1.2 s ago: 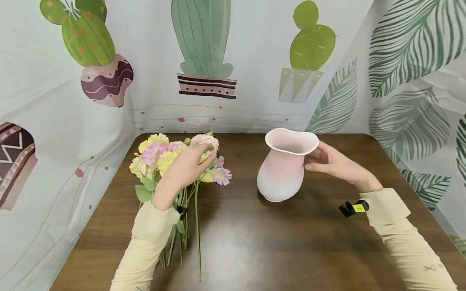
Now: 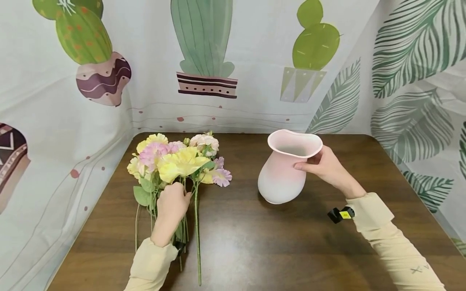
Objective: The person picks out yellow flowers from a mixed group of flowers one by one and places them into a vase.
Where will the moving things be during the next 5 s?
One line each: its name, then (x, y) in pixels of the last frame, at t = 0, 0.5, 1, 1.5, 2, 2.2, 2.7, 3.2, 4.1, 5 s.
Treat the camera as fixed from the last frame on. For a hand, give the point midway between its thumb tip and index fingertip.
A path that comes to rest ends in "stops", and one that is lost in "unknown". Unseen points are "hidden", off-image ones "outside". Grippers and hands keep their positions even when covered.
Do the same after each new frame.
yellow iris with green leaf: (181, 163) (184, 163) (168, 140) (158, 125) (167, 109) (171, 104) (174, 89) (173, 75) (214, 59) (268, 82)
left hand: (184, 196) (181, 198) (175, 174) (178, 159) (189, 144) (194, 139) (198, 128) (203, 118) (242, 104) (269, 118)

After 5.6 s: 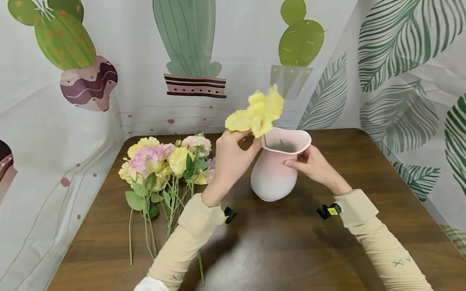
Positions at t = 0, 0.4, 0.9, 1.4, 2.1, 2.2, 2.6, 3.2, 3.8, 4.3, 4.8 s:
yellow iris with green leaf: (258, 112) (275, 129) stops
left hand: (251, 134) (236, 138) (212, 140) (186, 150) (170, 175) (170, 178) (161, 182) (163, 185) (172, 186) (171, 191) (173, 186)

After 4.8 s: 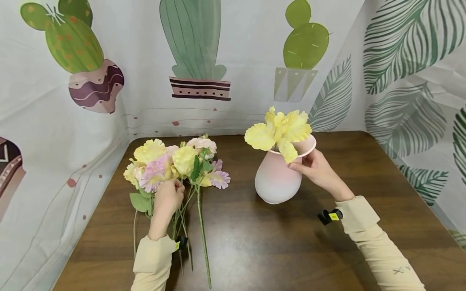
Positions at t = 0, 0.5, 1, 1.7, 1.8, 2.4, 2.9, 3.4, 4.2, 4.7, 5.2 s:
yellow iris: (183, 159) (186, 147) (164, 128) (107, 127) (105, 126) (96, 125) (84, 126) (77, 132) (105, 139) (188, 130) (218, 132)
left hand: (178, 187) (179, 176) (172, 159) (151, 149) (151, 148) (157, 143) (155, 138) (157, 131) (182, 131) (234, 137) unknown

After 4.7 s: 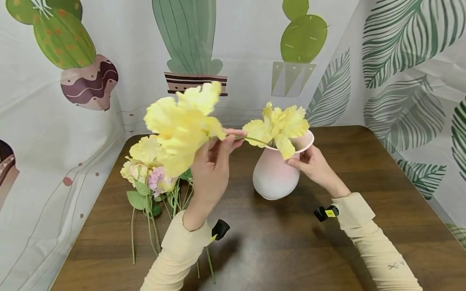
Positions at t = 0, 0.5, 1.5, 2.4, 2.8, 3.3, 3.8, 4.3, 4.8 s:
yellow iris: (183, 127) (214, 128) (261, 130) stops
yellow iris: (145, 150) (145, 150) (145, 150) (145, 150) (145, 150) (143, 151) (126, 139) (108, 121) (106, 123)

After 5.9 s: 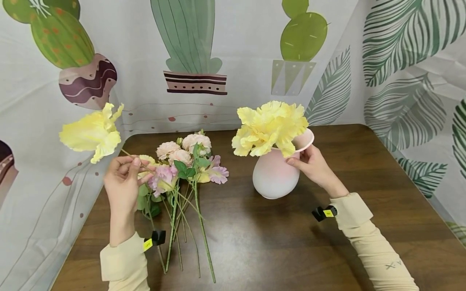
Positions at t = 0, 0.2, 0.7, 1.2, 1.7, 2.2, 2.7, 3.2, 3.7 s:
yellow iris: (92, 134) (86, 131) (77, 131) (62, 134) (47, 137) (36, 140) (37, 156) (35, 167) (39, 187)
left hand: (135, 158) (133, 156) (132, 155) (131, 153) (130, 148) (131, 148) (140, 151) stops

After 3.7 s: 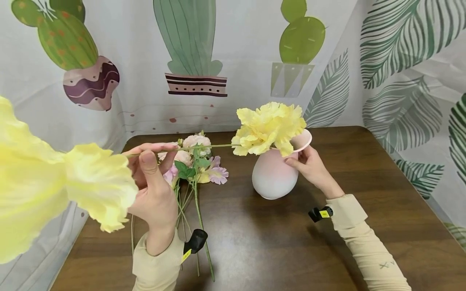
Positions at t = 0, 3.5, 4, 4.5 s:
yellow iris: (47, 182) hidden hidden (269, 134)

